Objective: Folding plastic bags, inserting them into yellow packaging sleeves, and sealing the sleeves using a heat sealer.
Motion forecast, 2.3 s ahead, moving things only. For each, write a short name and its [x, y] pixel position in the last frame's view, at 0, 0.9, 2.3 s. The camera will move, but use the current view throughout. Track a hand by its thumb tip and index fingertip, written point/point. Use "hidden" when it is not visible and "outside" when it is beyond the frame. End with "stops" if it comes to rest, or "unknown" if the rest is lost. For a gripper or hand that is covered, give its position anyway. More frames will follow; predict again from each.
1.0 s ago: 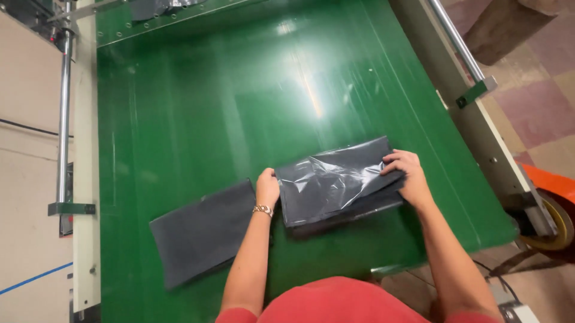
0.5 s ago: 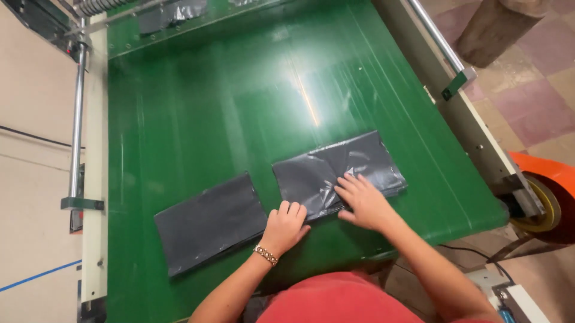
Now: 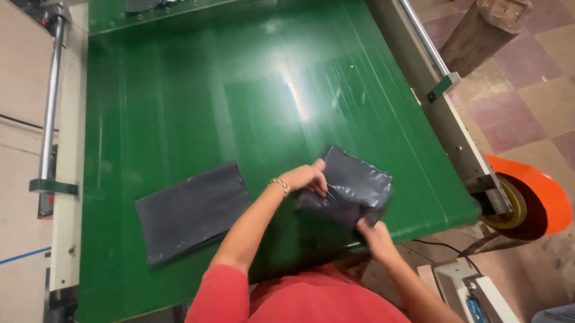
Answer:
glossy black plastic bag bundle: [349, 188] [324, 204] hidden
black plastic bag bundle: [193, 212] [191, 215] [196, 243]
left hand: [326, 175]/[323, 192] [157, 258]/[158, 259] outside
right hand: [355, 229]/[347, 216] [202, 262]/[178, 253] [213, 260]/[216, 257]

